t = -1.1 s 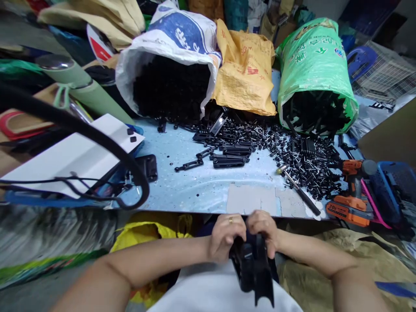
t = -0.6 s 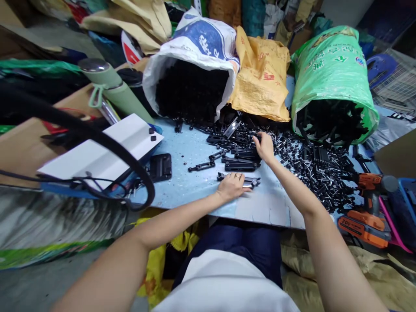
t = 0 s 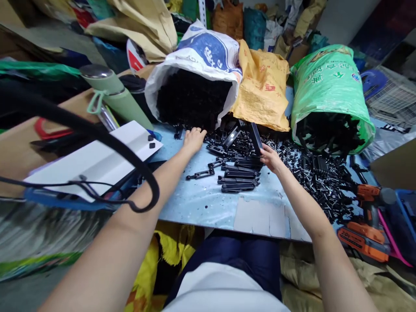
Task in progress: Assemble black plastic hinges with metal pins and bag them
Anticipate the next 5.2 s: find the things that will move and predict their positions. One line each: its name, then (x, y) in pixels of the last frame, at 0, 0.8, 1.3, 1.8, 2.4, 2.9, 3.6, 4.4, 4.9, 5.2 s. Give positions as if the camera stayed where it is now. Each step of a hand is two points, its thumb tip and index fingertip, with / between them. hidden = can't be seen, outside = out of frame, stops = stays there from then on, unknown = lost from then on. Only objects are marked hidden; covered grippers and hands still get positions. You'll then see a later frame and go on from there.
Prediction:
black plastic hinge channel: (256, 138) (266, 199) (262, 202) (263, 202) (258, 211) (257, 211) (245, 208) (248, 210) (254, 213) (254, 213)
short black plastic hinge link: hidden (238, 195) (244, 203) (253, 199) (246, 208) (247, 224) hidden hidden (244, 221) (244, 221)
long forked black hinge arm: hidden hidden hidden hidden hidden (315, 165) (262, 224) (267, 222) (281, 228) (281, 228)
left hand: (199, 135)/(205, 136) (233, 200)/(236, 195) (248, 205)/(248, 199) (254, 205)/(257, 194) (247, 210)/(251, 193) (250, 211)/(256, 206) (254, 215)/(254, 206) (270, 214)/(267, 202) (275, 165)/(274, 165) (265, 175)/(267, 176)
right hand: (257, 151)/(257, 144) (268, 207)/(266, 195) (259, 206)/(257, 195) (258, 209)/(253, 191) (265, 194)/(265, 180) (302, 164)/(305, 161) (265, 228)/(270, 222) (268, 224)/(271, 220) (288, 190)/(286, 187) (285, 179)/(282, 176)

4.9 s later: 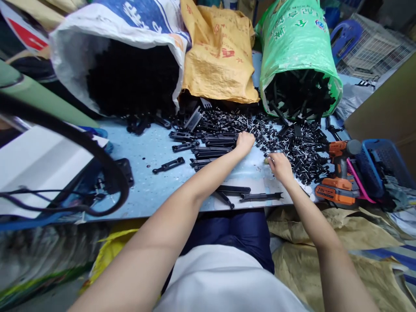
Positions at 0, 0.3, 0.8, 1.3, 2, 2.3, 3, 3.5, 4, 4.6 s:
black plastic hinge channel: (234, 189) (234, 189) (231, 189) (233, 190) (235, 191) (235, 191) (238, 269) (216, 186) (211, 181) (211, 181)
short black plastic hinge link: (224, 199) (224, 199) (223, 199) (225, 200) hidden hidden (225, 263) hidden hidden hidden
long forked black hinge arm: (261, 197) (261, 197) (249, 197) (248, 198) (253, 194) (252, 192) (247, 283) hidden hidden hidden
short black plastic hinge link: (169, 165) (169, 165) (169, 165) (169, 165) (169, 165) (169, 165) (169, 165) (169, 165) (168, 161) (222, 186)
black plastic hinge channel: hidden hidden hidden hidden hidden hidden hidden hidden (232, 104) (247, 178)
small metal pin: hidden (243, 140) (211, 183) hidden hidden hidden hidden hidden hidden hidden
small metal pin: hidden (261, 144) (250, 187) hidden hidden hidden hidden hidden hidden hidden
left hand: (249, 139)/(249, 140) (236, 150)/(240, 151) (205, 185)/(215, 185) (212, 190)/(221, 186) (247, 199)/(243, 188) (248, 197)/(242, 186) (214, 250)/(222, 239) (224, 193)/(227, 184) (174, 162)/(177, 157) (220, 193)/(225, 187)
right hand: (264, 161)/(264, 159) (260, 151)/(258, 149) (252, 190)/(250, 190) (247, 194)/(245, 189) (252, 198)/(245, 188) (253, 197)/(250, 185) (257, 264)/(253, 242) (227, 139)/(226, 137) (229, 107)/(232, 106) (247, 183)/(248, 172)

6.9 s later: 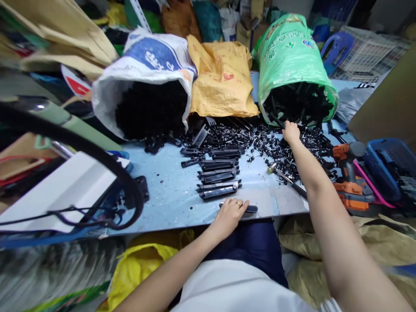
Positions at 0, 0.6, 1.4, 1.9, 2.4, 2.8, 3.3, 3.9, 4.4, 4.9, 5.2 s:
short black plastic hinge link: hidden hidden hidden hidden (229, 214) (229, 214) (229, 214) (231, 215) (235, 219) (239, 224) (234, 283)
black plastic hinge channel: (242, 208) (234, 206) (223, 208) (225, 207) (241, 202) (241, 202) (241, 203) (242, 202) (244, 203) (251, 228) (246, 282)
long forked black hinge arm: (283, 124) (267, 148) (247, 217) (251, 209) (267, 209) (267, 209) (267, 209) (259, 210) (270, 208) (256, 233) (258, 294)
small metal pin: hidden hidden hidden hidden hidden (260, 157) (258, 198) (257, 201) hidden hidden hidden
left hand: (237, 209)/(249, 203) (233, 207)/(239, 200) (247, 223)/(241, 204) (251, 216)/(245, 203) (252, 161)/(256, 161) (222, 188)/(217, 187) (222, 201)/(223, 199) (226, 204)/(229, 201) (255, 217)/(251, 201) (238, 218)/(232, 221) (215, 266)/(234, 264)
right hand: (283, 131)/(285, 124) (273, 154)/(274, 150) (252, 219)/(257, 214) (254, 211)/(258, 206) (268, 180)/(268, 177) (262, 160)/(259, 161) (259, 196)/(258, 197) (259, 201)/(256, 201) (258, 213)/(253, 203) (259, 241)/(271, 226) (242, 258)/(232, 249)

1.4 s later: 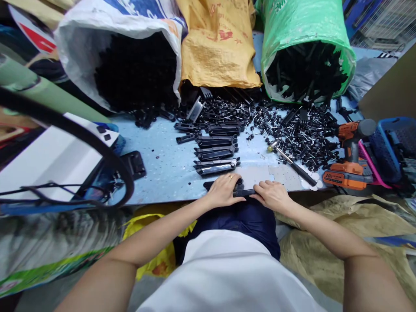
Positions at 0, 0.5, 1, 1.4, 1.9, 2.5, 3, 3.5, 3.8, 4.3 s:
short black plastic hinge link: hidden hidden (228, 189) (228, 189) (228, 190) (230, 191) (234, 195) (238, 199) (232, 248) hidden
black plastic hinge channel: (222, 184) (224, 183) (241, 179) (241, 179) (240, 180) (241, 179) (243, 181) (249, 203) (243, 247) (220, 177)
long forked black hinge arm: (246, 192) (250, 186) (266, 186) (266, 186) (266, 186) (258, 187) (269, 185) (254, 207) (254, 258) hidden
small metal pin: hidden hidden hidden (262, 134) (257, 176) (256, 178) hidden hidden hidden hidden
left hand: (246, 199)/(241, 181) (250, 193)/(244, 180) (253, 138)/(257, 139) (220, 164)/(216, 163) (221, 177)/(222, 175) (225, 180)/(228, 177) (254, 193)/(250, 178) (236, 193)/(231, 196) (212, 234)/(231, 233) (229, 191)/(230, 175)
right hand: (251, 195)/(256, 191) (253, 188)/(258, 183) (268, 159)/(269, 156) (263, 138)/(260, 139) (259, 173)/(258, 174) (258, 178)/(255, 178) (257, 190)/(253, 180) (257, 214)/(269, 201) (239, 228)/(230, 220) (290, 156)/(298, 149)

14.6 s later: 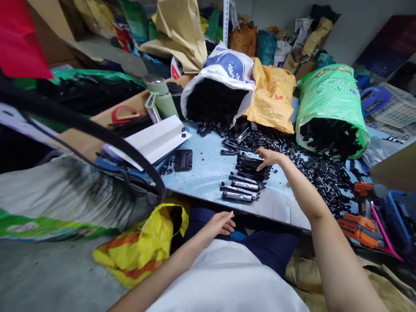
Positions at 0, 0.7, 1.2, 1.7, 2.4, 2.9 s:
bunch of black plastic hinges: (247, 177) (240, 213) (189, 242) hidden hidden hidden
yellow sack with orange stripes: (143, 244) (143, 244) (143, 244) (126, 261) (125, 257) hidden
left hand: (236, 211)/(234, 218) (224, 211)/(227, 209) (167, 233)/(180, 236) (157, 239)/(135, 249) (209, 166)/(202, 153) (216, 109)/(202, 100)
right hand: (257, 169)/(253, 155) (232, 193)/(234, 187) (175, 222)/(187, 218) (161, 239)/(168, 219) (211, 201)/(206, 203) (262, 207)/(262, 198)

